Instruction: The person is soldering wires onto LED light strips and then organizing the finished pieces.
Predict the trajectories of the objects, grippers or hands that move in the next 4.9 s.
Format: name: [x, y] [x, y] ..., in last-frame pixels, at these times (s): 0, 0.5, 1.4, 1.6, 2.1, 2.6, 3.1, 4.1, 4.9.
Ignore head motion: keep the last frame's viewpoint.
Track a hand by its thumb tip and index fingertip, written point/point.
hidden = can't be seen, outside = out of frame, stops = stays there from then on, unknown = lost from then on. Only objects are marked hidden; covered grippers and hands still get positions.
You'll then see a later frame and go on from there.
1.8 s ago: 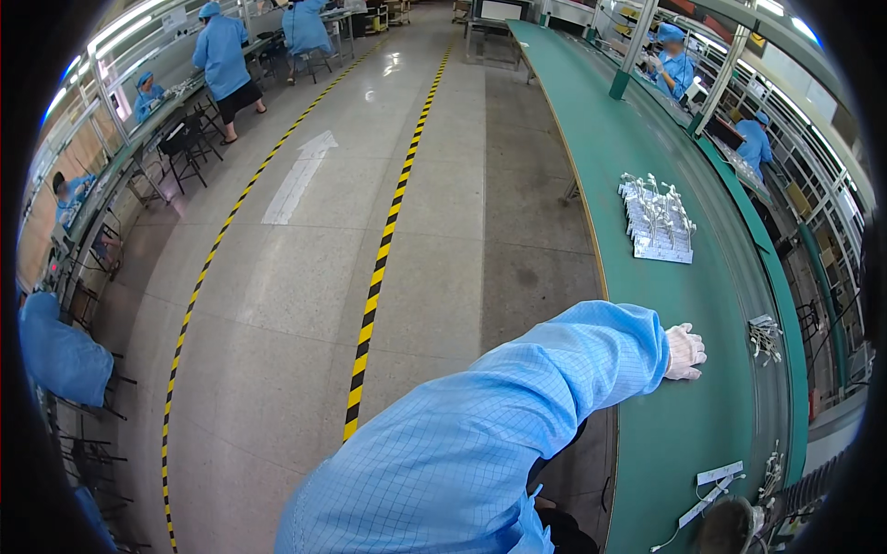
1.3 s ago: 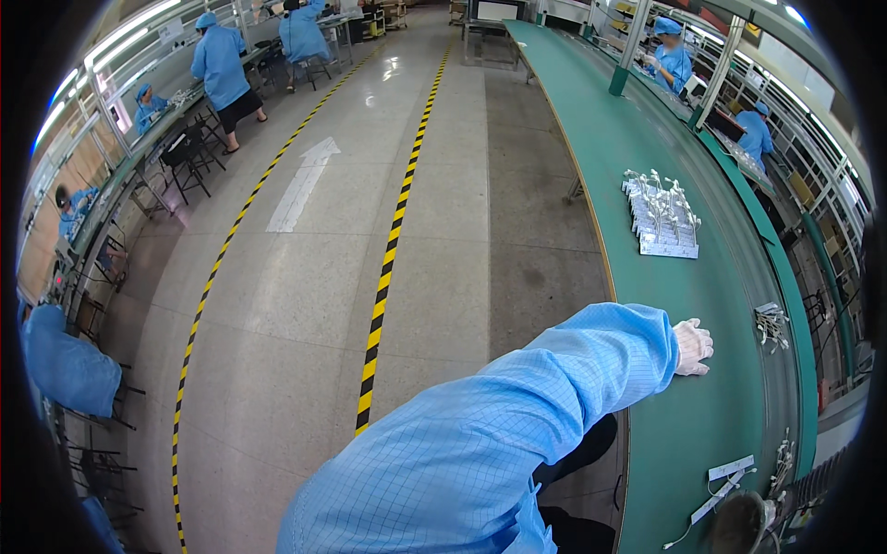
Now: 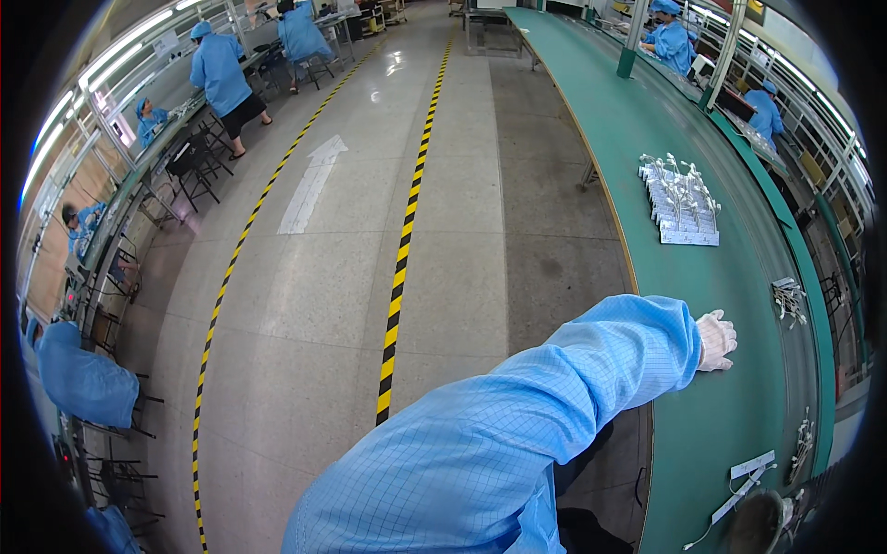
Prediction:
white LED strip with wires: [753, 464] [753, 464] [753, 464] [753, 464] [751, 456] [753, 440] [744, 468] [752, 435] [752, 436]
white LED strip with wires: [737, 493] [737, 493] [737, 493] [737, 493] [737, 493] [737, 493] [738, 489] [749, 461] [748, 461]
left hand: [727, 367]/[728, 347] [722, 366]/[724, 347] [717, 361]/[727, 341] [730, 431]/[752, 416] [732, 461]/[731, 458] [739, 445]/[739, 443] [707, 519]/[731, 501] [722, 479]/[739, 468] [740, 459]/[748, 457]

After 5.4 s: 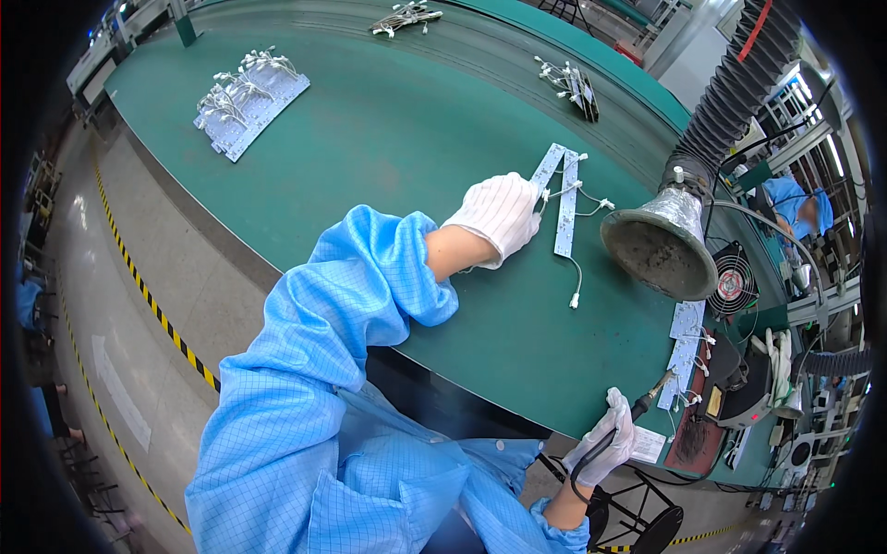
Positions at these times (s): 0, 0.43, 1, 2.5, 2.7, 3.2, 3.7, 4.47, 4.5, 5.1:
white LED strip with wires: [538, 184] [552, 202] stops
bundle of wired LED strips: [572, 89] [572, 89] [572, 89] [434, 164] [421, 167] [428, 174] stops
left hand: [534, 215]/[524, 200] [552, 216]/[540, 210] [543, 154]/[542, 137] [376, 185]/[414, 152] [380, 171]/[394, 146] [395, 197]/[383, 171] [397, 203]/[386, 184] [389, 173]/[382, 167] [388, 174]/[382, 168] [388, 183]/[383, 169]

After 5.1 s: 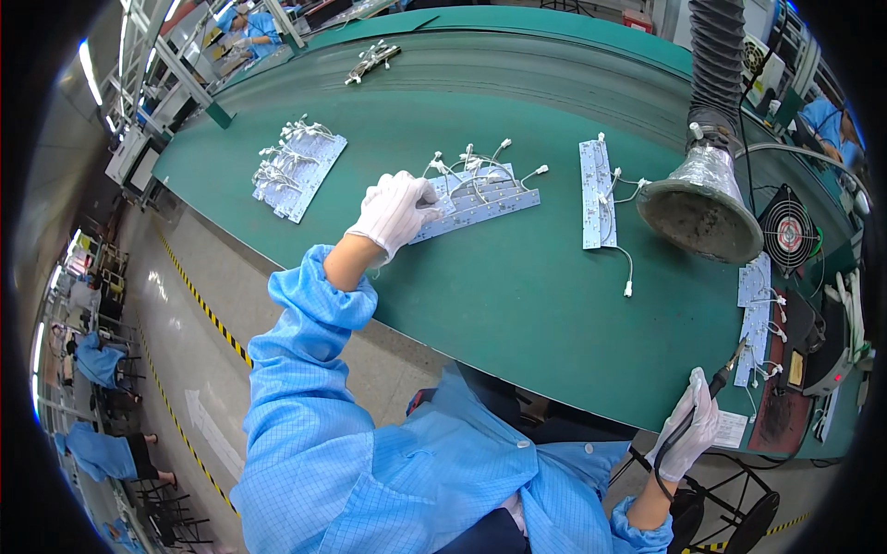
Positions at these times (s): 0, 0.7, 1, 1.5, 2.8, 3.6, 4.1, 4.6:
bundle of wired LED strips: [468, 197] [468, 195] [469, 193] [473, 194] [490, 216] [551, 181] [540, 167] [530, 169]
left hand: [435, 214]/[429, 202] [441, 189]/[431, 188] [451, 169]/[450, 171] [468, 190]/[465, 191] [465, 197]/[505, 190] [625, 257]/[626, 203] [584, 209]/[590, 192] [483, 168]/[482, 167]

